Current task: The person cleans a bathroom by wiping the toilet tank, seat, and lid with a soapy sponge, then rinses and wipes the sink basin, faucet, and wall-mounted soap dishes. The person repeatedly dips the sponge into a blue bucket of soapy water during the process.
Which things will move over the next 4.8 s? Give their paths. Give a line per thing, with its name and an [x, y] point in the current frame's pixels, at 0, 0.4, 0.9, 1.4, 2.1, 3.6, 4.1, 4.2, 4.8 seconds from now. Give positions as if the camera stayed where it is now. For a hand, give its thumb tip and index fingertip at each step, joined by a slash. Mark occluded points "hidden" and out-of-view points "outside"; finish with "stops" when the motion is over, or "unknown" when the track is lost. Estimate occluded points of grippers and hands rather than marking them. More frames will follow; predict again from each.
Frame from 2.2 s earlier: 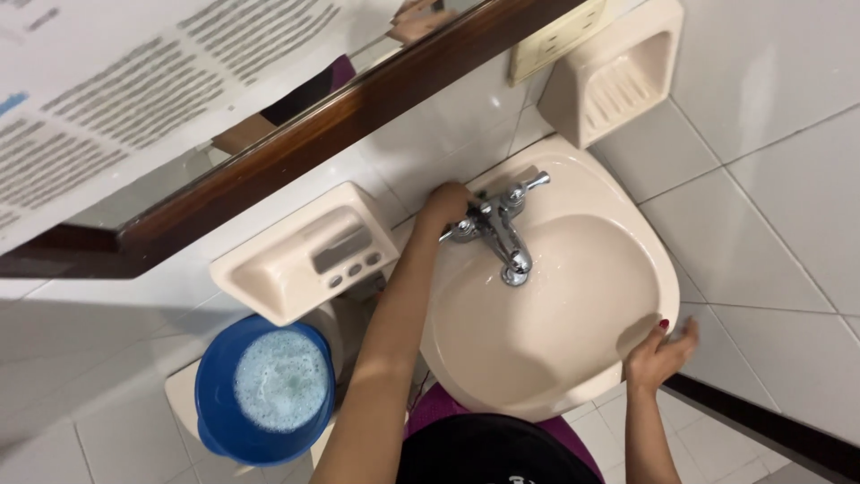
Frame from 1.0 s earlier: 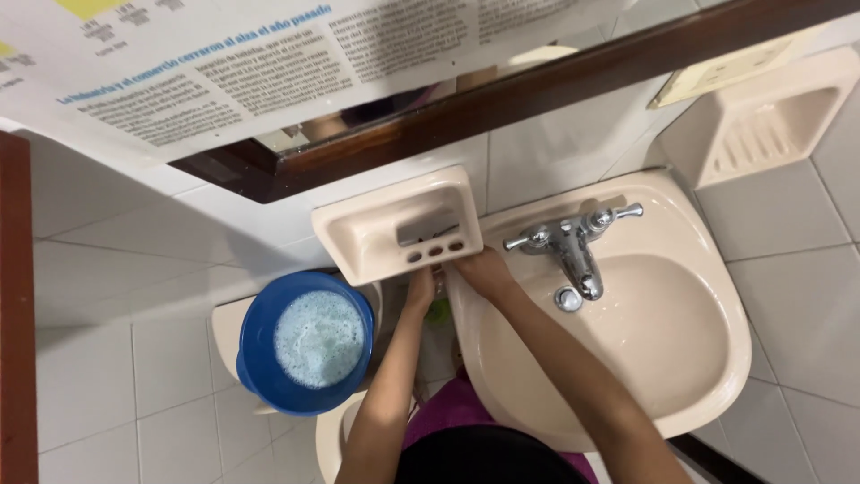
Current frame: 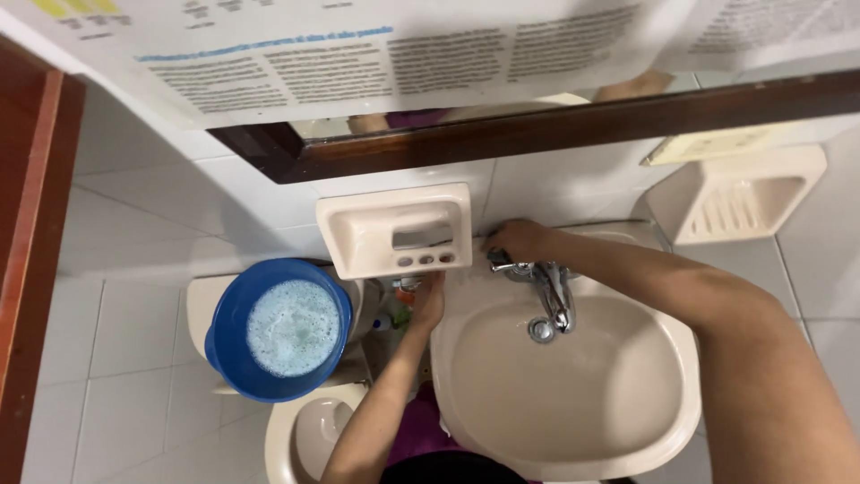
green scouring sponge: [497, 254] [568, 247] [664, 260] [555, 327] [316, 310] [353, 223] [362, 201] [336, 184] [338, 207]
left hand: [442, 260]/[441, 259] [441, 262]/[441, 256] [446, 266]/[443, 264] [567, 344]/[557, 303] [309, 359]/[308, 345] [304, 227]/[292, 195] [317, 211]/[296, 175] [313, 211]/[293, 175] [319, 205]/[300, 170]
right hand: [492, 253]/[483, 246] [577, 236]/[563, 236] [649, 274]/[666, 253] [580, 327]/[603, 298] [322, 312]/[323, 275] [367, 233]/[352, 194] [373, 199]/[358, 179] [346, 196]/[336, 188] [327, 237]/[323, 201]

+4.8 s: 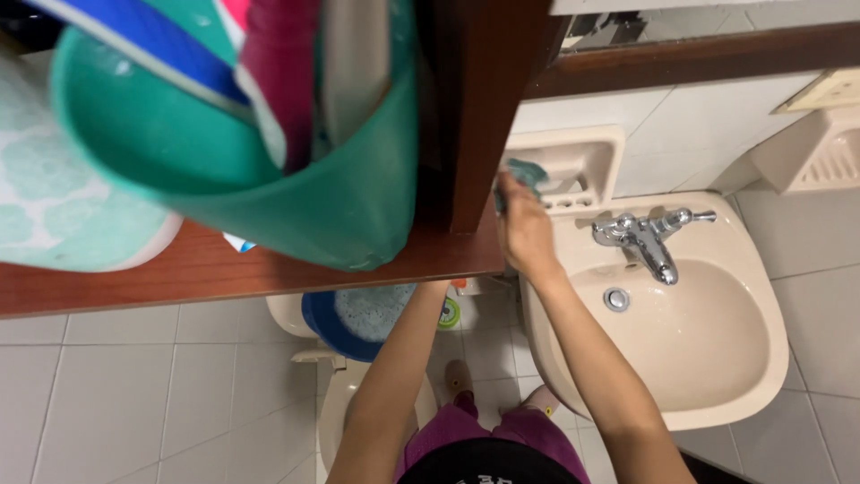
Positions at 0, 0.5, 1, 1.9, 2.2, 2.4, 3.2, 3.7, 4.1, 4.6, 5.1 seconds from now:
green scouring sponge: [521, 179] [513, 190] [520, 183] [514, 148] [503, 144] [592, 122] [590, 172] [584, 199] [504, 205] [549, 213] [538, 217]
left hand: [485, 184]/[464, 153] [480, 182]/[461, 153] [466, 200]/[459, 176] [458, 212]/[467, 199] [462, 209]/[470, 192] [465, 204]/[467, 186] [463, 227]/[468, 208] [451, 219]/[443, 193] [431, 230]/[460, 196] [450, 229]/[467, 200] [453, 228]/[467, 198]
right hand: [506, 208]/[508, 174] [506, 223]/[505, 188] [503, 214]/[496, 188] [506, 172]/[504, 151] [499, 178]/[484, 148] [569, 146]/[564, 128] [585, 181]/[609, 162] [578, 205]/[605, 184] [496, 234]/[475, 214] [549, 232]/[537, 215] [544, 225]/[534, 194]

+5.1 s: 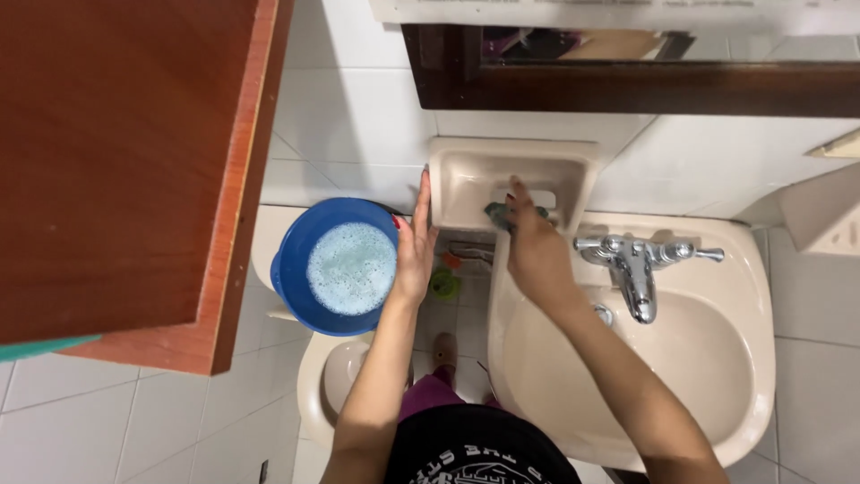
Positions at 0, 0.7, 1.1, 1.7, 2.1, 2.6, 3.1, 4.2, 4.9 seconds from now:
green scouring sponge: [511, 215] [518, 226] [506, 215] [513, 206] [505, 187] [534, 281] [501, 248] [511, 260] [516, 221]
left hand: [396, 218]/[427, 177] [391, 218]/[419, 178] [382, 212]/[405, 169] [380, 209]/[397, 168] [377, 197]/[394, 155] [368, 212]/[389, 167] [371, 228]/[389, 178] [372, 236]/[381, 186] [390, 230]/[400, 183]
right hand: [517, 225]/[510, 186] [535, 230]/[519, 188] [524, 217]/[488, 179] [542, 223]/[519, 183] [539, 216]/[482, 195] [543, 288]/[544, 246] [520, 247]/[520, 227] [519, 266]/[522, 248] [522, 239]/[489, 213]

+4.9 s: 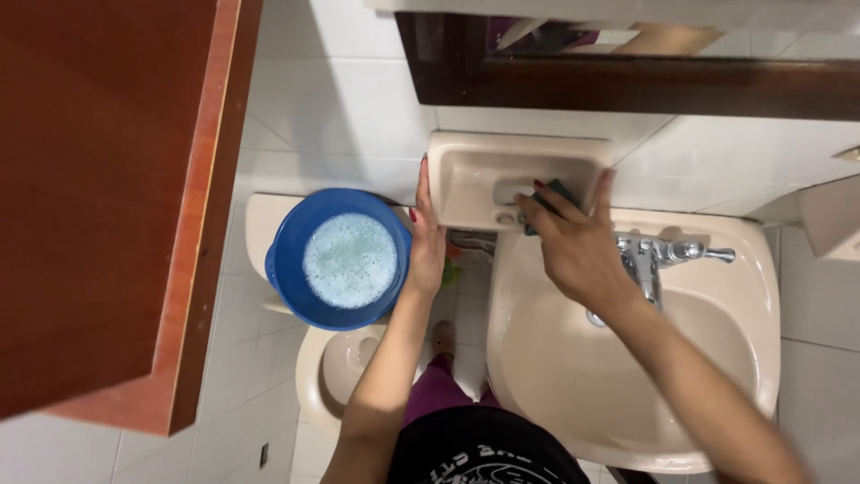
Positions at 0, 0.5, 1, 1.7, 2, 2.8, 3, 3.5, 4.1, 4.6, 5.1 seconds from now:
green scouring sponge: [548, 204] [540, 196] [511, 213] [529, 210] [518, 207] [522, 207] [518, 216] [526, 209] [538, 195] [502, 186] [477, 181]
left hand: [412, 210]/[423, 160] [406, 209]/[422, 164] [409, 208]/[426, 164] [410, 207]/[426, 163] [407, 198]/[422, 158] [402, 202]/[417, 159] [402, 205]/[415, 163] [405, 203]/[419, 158] [356, 209]/[414, 157] [334, 233]/[402, 178] [322, 264]/[379, 210]
right hand: [553, 225]/[518, 195] [550, 191]/[535, 178] [533, 222]/[509, 183] [516, 223]/[473, 192] [518, 254]/[496, 176] [541, 227]/[519, 191] [538, 245]/[511, 184] [571, 213]/[518, 173] [549, 214]/[525, 164] [498, 218]/[467, 193] [434, 168]/[393, 137]

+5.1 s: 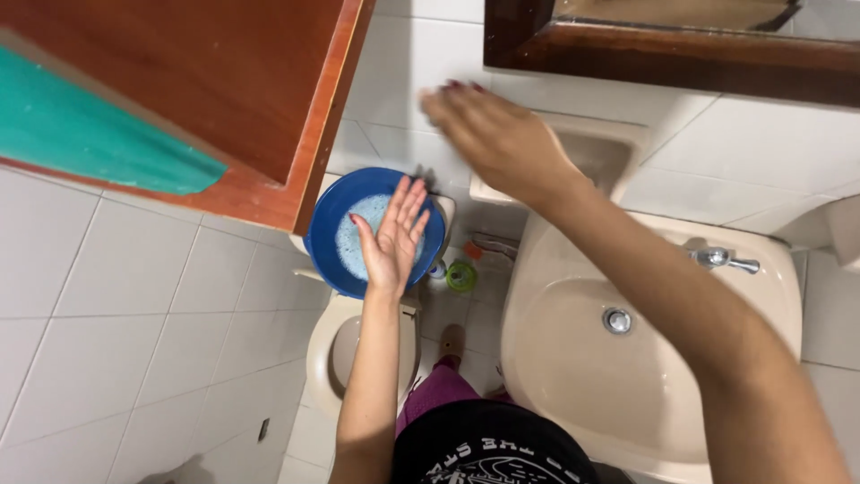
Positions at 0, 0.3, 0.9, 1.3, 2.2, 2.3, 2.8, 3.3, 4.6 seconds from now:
green scouring sponge: [502, 161] [490, 159] [469, 155] [533, 199] [413, 223] [407, 221] [381, 210] [482, 243] outside
left hand: [352, 218]/[407, 178] [316, 231]/[369, 185] [313, 232]/[365, 187] [373, 194]/[427, 164] [395, 305]/[407, 291] [375, 315]/[387, 301] [327, 304]/[343, 289] [405, 260]/[416, 245] outside
right hand: [465, 138]/[432, 105] [443, 122]/[414, 104] [460, 197]/[435, 180] [548, 220]/[516, 209] [428, 224]/[408, 208] [399, 214]/[379, 201] [391, 189]/[374, 169] [509, 230]/[506, 199] outside

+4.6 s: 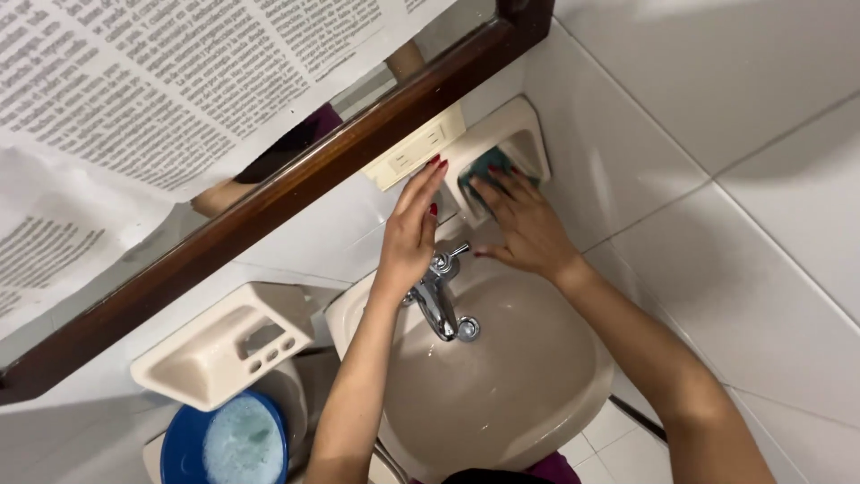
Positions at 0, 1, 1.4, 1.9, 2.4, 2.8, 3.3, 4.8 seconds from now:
green scouring sponge: [489, 175] [490, 181] [511, 171] [509, 155] [516, 156] [513, 157] hidden [517, 103]
left hand: [430, 216]/[449, 166] [435, 213]/[452, 161] [434, 207]/[458, 150] [434, 210]/[457, 152] [440, 216]/[465, 157] [447, 217]/[467, 157] [442, 220]/[469, 170] [433, 245]/[424, 197]
right hand: [470, 259]/[473, 179] [470, 266]/[477, 179] [492, 236]/[500, 163] [510, 169]/[511, 132] [508, 192]/[514, 148] [507, 174]/[572, 141] [501, 129]/[576, 127] [525, 140]/[527, 109]

